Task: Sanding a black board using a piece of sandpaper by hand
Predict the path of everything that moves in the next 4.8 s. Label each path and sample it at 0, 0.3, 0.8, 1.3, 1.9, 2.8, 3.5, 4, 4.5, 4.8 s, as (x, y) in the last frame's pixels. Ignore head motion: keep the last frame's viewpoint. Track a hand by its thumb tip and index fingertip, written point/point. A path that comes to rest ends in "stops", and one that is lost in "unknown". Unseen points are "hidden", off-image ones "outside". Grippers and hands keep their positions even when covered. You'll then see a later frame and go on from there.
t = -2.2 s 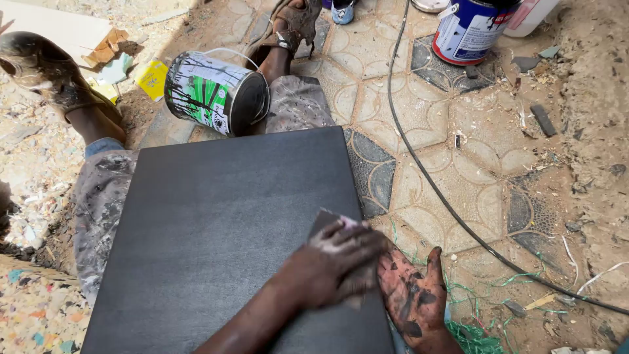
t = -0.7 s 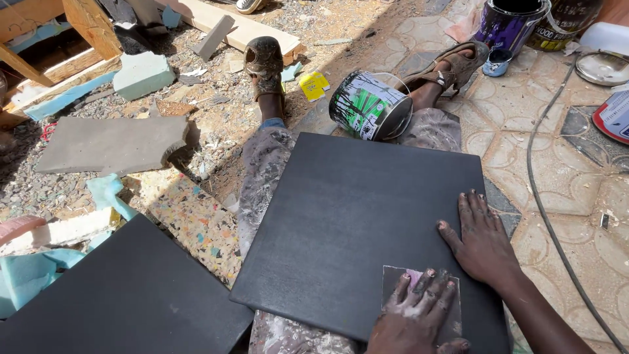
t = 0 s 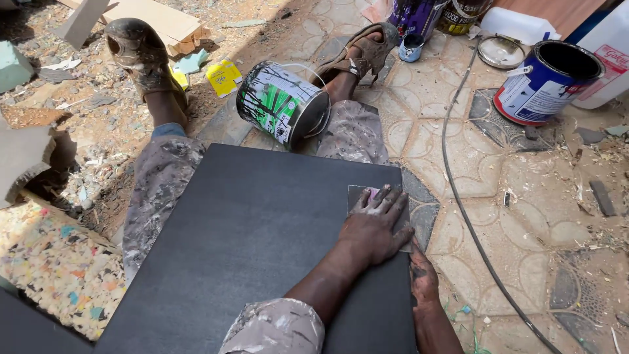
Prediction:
black square board with hinges: (273, 264) (270, 257) (274, 253) (275, 245) (288, 238) (296, 231) (285, 239) (278, 236) (287, 239) (290, 236)
piece of sandpaper: (377, 214) (374, 233) (360, 220) (188, 170) (235, 163) (141, 308) (370, 180) (227, 162) (283, 164) (231, 169)
left hand: (410, 230)/(402, 195) (408, 252)/(409, 221) (392, 229)/(381, 199) (217, 154)/(188, 140) (270, 157)/(246, 135) (197, 312)/(153, 273) (401, 194)/(390, 163) (253, 156)/(232, 137) (307, 161)/(294, 137) (257, 167)/(235, 149)
right hand: (412, 244)/(397, 229) (409, 265)/(404, 243) (401, 252)/(396, 219) (393, 221)/(399, 206) (326, 206)/(342, 171) (307, 174)/(331, 142) (387, 215)/(406, 200) (367, 212)/(402, 195) (373, 218)/(405, 201) (373, 219)/(407, 202)

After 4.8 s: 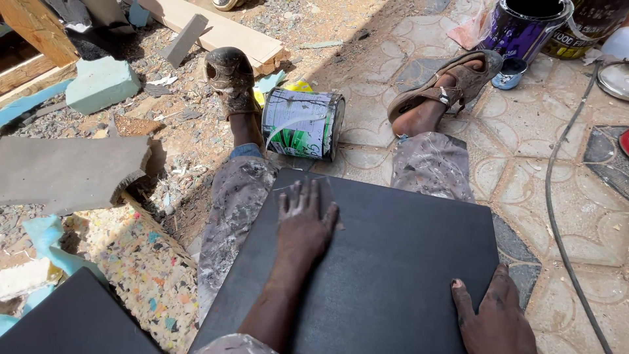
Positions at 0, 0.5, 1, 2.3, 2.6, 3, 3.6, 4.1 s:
black square board with hinges: (356, 280) (356, 277) (344, 290) (347, 331) (348, 345) (359, 336) (361, 308) (342, 308)
piece of sandpaper: (307, 202) (285, 200) (352, 267) outside outside outside outside outside
left hand: (335, 204)/(312, 180) (311, 200)/(290, 175) (385, 276)/(368, 234) outside outside outside outside outside
right hand: (461, 284)/(506, 270) (465, 275)/(509, 268) (485, 274)/(487, 268) outside outside outside outside outside

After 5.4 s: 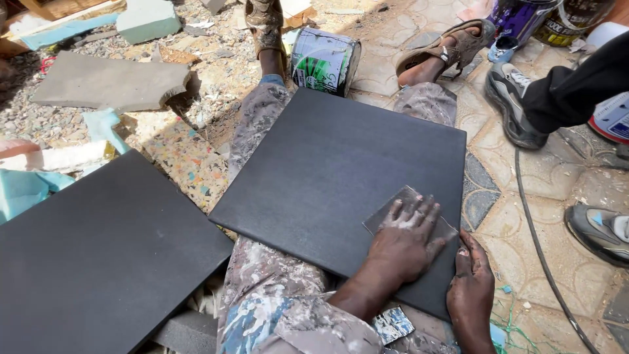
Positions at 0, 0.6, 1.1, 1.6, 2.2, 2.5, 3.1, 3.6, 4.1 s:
black square board with hinges: (352, 189) (347, 184) (350, 188) (356, 185) (354, 187) (343, 192) (366, 189) (358, 190) (372, 190)
piece of sandpaper: (409, 220) (422, 217) (365, 182) (266, 164) (262, 173) (424, 225) (409, 219) (434, 286) (272, 199)
left hand: (445, 241)/(436, 206) (464, 238)/(454, 203) (398, 190)/(379, 163) (295, 151)/(271, 132) (291, 167)/(274, 145) (466, 240)/(461, 212) (438, 242)/(438, 209) (473, 348)/(483, 334) (292, 214)/(283, 183)
right hand: (464, 258)/(460, 235) (468, 241)/(477, 231) (455, 235)/(464, 224) (470, 244)/(463, 228) (469, 244)/(463, 230) (476, 240)/(468, 233) (530, 251)/(472, 223) (525, 250)/(469, 229) (431, 258)/(461, 232)

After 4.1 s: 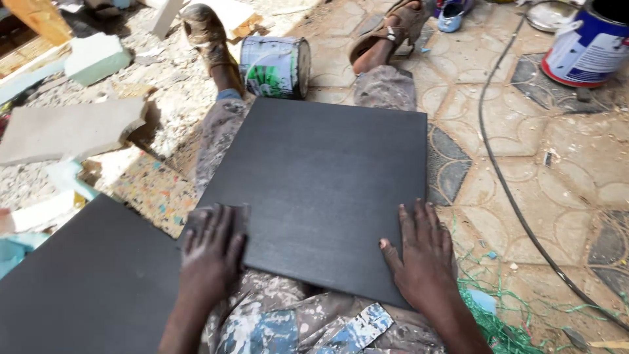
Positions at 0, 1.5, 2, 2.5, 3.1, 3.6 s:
piece of sandpaper: (218, 228) (382, 270) (391, 269) (219, 241) (190, 228) (228, 162)
left hand: (242, 237)/(227, 209) (417, 325)/(433, 302) (422, 323)/(436, 304) (261, 246)/(235, 213) (228, 215)/(191, 203) (260, 156)/(246, 142)
right hand: (385, 242)/(406, 209) (418, 246)/(422, 210) (416, 242)/(417, 207) (329, 259)/(338, 220) (343, 219)/(367, 185) (380, 143)/(412, 142)

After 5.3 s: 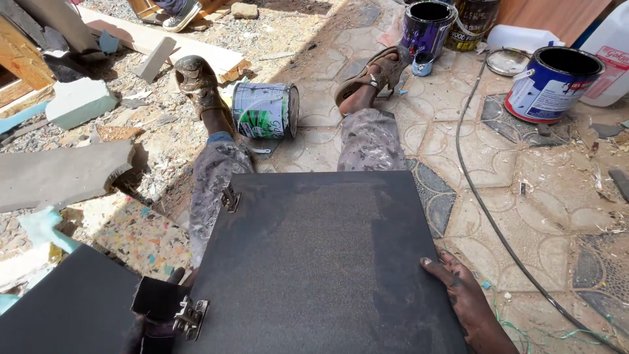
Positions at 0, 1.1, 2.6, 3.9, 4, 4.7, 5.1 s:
black square board with hinges: (319, 270) (308, 273) (319, 240) (309, 227) (318, 230) (322, 226) (312, 228)
piece of sandpaper: hidden (116, 352) (266, 245) (391, 301) (375, 297) (201, 278) (180, 293)
right hand: (429, 263)/(435, 257) (156, 322)/(171, 286) (413, 256)/(420, 237) (485, 262)/(431, 237) (491, 265)/(436, 240) (309, 284)/(321, 233) (300, 283)/(308, 238)

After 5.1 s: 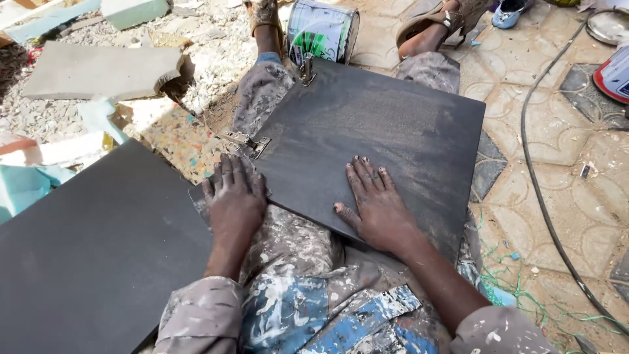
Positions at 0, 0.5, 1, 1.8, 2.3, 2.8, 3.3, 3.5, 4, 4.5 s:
black square board with hinges: (359, 157) (361, 154) (368, 157) (359, 165) (365, 160) (355, 159) (366, 156) (345, 153) (355, 167) (364, 144)
piece of sandpaper: (224, 189) (292, 210) (382, 226) (348, 176) (411, 194) (422, 196) (306, 152) (406, 184) (341, 135) (332, 92)
left hand: (271, 175)/(245, 157) (328, 205)/(306, 178) (421, 237)/(415, 206) (383, 174)/(374, 149) (445, 204)/(443, 178) (460, 207)/(457, 175) (335, 149)/(319, 125) (445, 194)/(439, 164) (368, 128)/(358, 113) (368, 89)/(352, 71)
right hand: (337, 206)/(351, 167) (339, 201)/(350, 167) (443, 188)/(466, 170) (458, 203)/(466, 197) (490, 211)/(472, 196) (488, 216)/(469, 195) (470, 199)/(465, 188) (463, 195)/(455, 184) (459, 135)/(473, 148) (505, 119)/(471, 125)

